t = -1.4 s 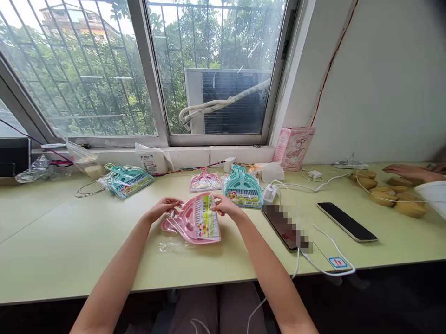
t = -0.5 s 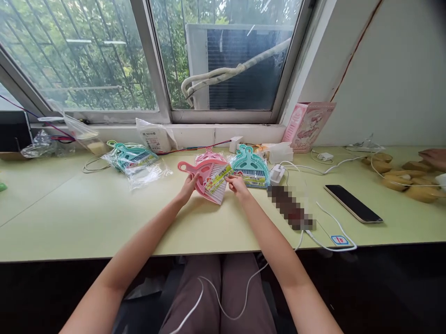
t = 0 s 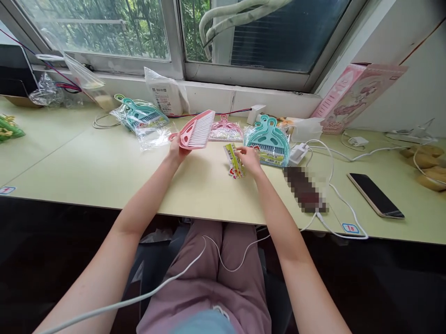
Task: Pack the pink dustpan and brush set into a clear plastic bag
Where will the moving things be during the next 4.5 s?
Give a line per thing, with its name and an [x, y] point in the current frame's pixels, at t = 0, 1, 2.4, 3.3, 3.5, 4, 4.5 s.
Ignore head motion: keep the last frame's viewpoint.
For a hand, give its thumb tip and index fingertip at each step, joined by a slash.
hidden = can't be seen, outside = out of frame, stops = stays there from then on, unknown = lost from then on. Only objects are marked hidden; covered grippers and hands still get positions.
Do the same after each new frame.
pink dustpan: [195, 131] [214, 170] [220, 176] [222, 173] [218, 173] [218, 172] [200, 159]
pink hand brush: [194, 130] [213, 166] [218, 172] [222, 169] [218, 168] [215, 168] [248, 158]
colorful paper label: [234, 161] hidden hidden hidden hidden hidden [232, 173]
left hand: [181, 132]/[189, 130] [214, 144]/[221, 145] [221, 150]/[225, 150] [216, 162]/[226, 154] [211, 162]/[222, 155] [213, 158]/[223, 150] [197, 146]/[199, 145]
right hand: [236, 152]/[235, 152] [221, 154]/[222, 157] [225, 149]/[223, 158] [230, 146]/[229, 160] [228, 146]/[226, 160] [225, 147]/[223, 156] [264, 128]/[254, 149]

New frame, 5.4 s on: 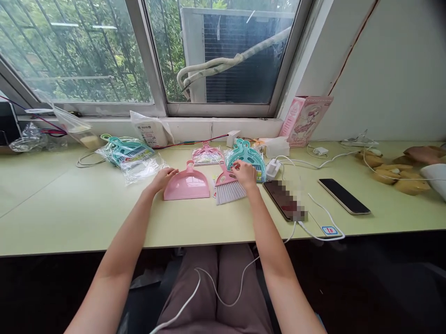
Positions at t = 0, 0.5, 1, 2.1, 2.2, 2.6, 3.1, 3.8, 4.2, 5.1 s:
pink dustpan: [187, 185] [177, 168] [187, 171] [204, 187] [203, 187] [201, 185] [182, 165] [185, 163] [200, 168] [204, 170]
pink hand brush: [227, 184] [230, 185] [213, 188] [203, 183] [203, 183] [201, 183] [180, 164] [182, 162] [198, 167] [202, 168]
colorful paper label: [217, 194] [217, 194] hidden hidden hidden hidden [223, 191] [208, 184] [212, 172] [215, 175]
left hand: [179, 171]/[179, 174] [164, 159]/[162, 160] [180, 165]/[175, 164] [203, 174]/[202, 180] [202, 173]/[200, 180] [197, 172]/[200, 173] [178, 166]/[175, 162] [182, 168]/[179, 161] [198, 173]/[196, 165] [205, 184]/[199, 163]
right hand: [232, 168]/[233, 166] [233, 175]/[235, 174] [214, 172]/[211, 170] [205, 174]/[207, 174] [205, 174]/[207, 174] [211, 169]/[208, 175] [218, 191]/[215, 178] [205, 189]/[207, 185] [208, 171]/[216, 177] [212, 174]/[221, 179]

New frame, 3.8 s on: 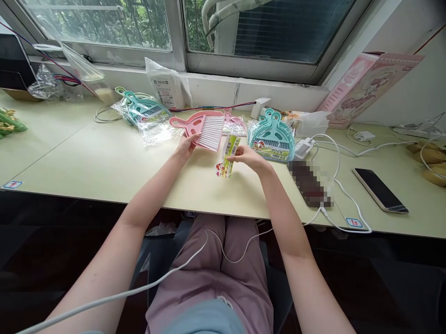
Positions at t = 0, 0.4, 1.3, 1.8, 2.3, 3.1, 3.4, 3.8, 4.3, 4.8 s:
pink dustpan: [204, 129] [221, 137] [227, 139] [226, 137] [229, 139] [232, 138] [230, 136] [230, 137] [234, 136] [237, 137]
pink hand brush: [201, 128] [219, 135] [224, 137] [224, 135] [226, 137] [229, 136] [228, 134] [228, 136] [231, 134] [234, 134]
colorful paper label: [228, 156] [233, 144] [236, 148] [236, 145] [239, 146] [240, 148] [240, 147] [240, 148] [243, 144] [244, 146]
clear plastic bag: [160, 131] [160, 131] [160, 131] [160, 131] [160, 131] [160, 131] [160, 131] [160, 131] [160, 131] [177, 143]
left hand: [201, 134]/[197, 127] [219, 142]/[216, 134] [226, 155]/[221, 131] [228, 153]/[223, 129] [228, 156]/[220, 135] [228, 157]/[227, 147] [229, 157]/[227, 147] [228, 157]/[228, 146] [206, 133]/[208, 134] [186, 135]/[190, 133]
right hand: [225, 160]/[226, 157] [230, 142]/[237, 150] [233, 145]/[241, 153] [241, 136]/[244, 134] [246, 136]/[247, 137] [248, 137]/[247, 140] [241, 141]/[243, 140] [241, 143]/[242, 142] [244, 141]/[247, 140] [245, 141]/[249, 141]

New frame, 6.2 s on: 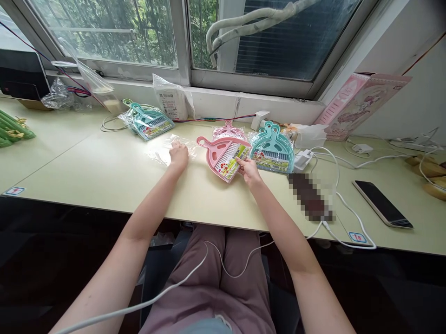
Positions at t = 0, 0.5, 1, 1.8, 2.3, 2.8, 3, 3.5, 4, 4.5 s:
clear plastic bag: [172, 152] [176, 158] [176, 156] [180, 154] [185, 152] [186, 150] [185, 150] [192, 154] [192, 151] [183, 145]
left hand: [187, 152]/[185, 149] [189, 153]/[188, 152] [190, 154]/[189, 151] [196, 143]/[196, 143] [202, 145]/[201, 147] [202, 146]/[198, 140] [200, 147]/[194, 138] [204, 156]/[199, 155] [204, 160]/[201, 160] [196, 146]/[197, 146]

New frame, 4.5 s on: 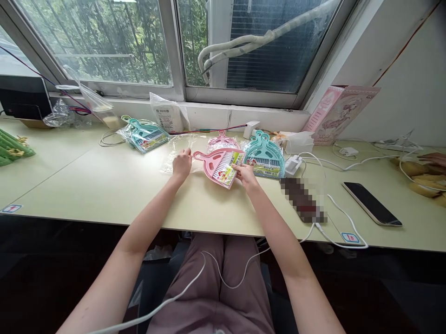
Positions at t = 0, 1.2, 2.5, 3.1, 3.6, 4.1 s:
pink dustpan: [221, 166] [219, 167] [217, 168] [218, 166] [220, 156] [226, 151]
pink hand brush: [218, 164] [217, 165] [215, 166] [216, 164] [217, 153] [223, 148]
colorful paper label: [231, 170] [228, 171] [226, 172] [226, 171] [230, 164] [235, 161]
clear plastic bag: [178, 156] [192, 151] [190, 154] [197, 150] [192, 137] [211, 132]
left hand: [192, 156]/[192, 156] [201, 160]/[205, 156] [202, 160]/[207, 160] [212, 162]/[213, 155] [170, 143]/[191, 143] [203, 152]/[223, 155]
right hand: [232, 165]/[233, 164] [230, 166]/[230, 164] [226, 167]/[226, 165] [226, 166]/[227, 165] [231, 159]/[233, 159] [235, 156]/[238, 157]

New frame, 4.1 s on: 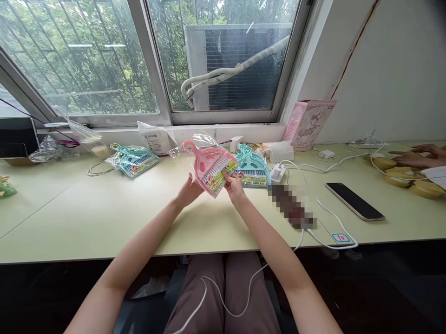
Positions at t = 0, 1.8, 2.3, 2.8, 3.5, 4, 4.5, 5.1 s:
pink dustpan: [212, 168] [190, 188] [189, 189] [202, 174] [213, 168] [213, 169] [211, 170] [222, 166]
pink hand brush: [209, 165] [187, 187] [187, 187] [200, 172] [211, 165] [211, 166] [209, 167] [220, 164]
colorful paper label: [222, 176] [203, 195] [203, 194] [214, 181] [220, 178] [220, 178] [220, 178] [229, 176]
clear plastic bag: [196, 152] [177, 186] [189, 177] [200, 169] [211, 165] [211, 166] [209, 167] [220, 165]
left hand: [191, 172]/[210, 172] [185, 168]/[201, 163] unknown
right hand: [221, 172]/[224, 173] [200, 189]/[204, 190] [200, 189]/[204, 190] [213, 178]/[216, 179] [227, 172]/[225, 176] [228, 168]/[225, 175] [222, 173]/[224, 176] [230, 172]/[234, 174]

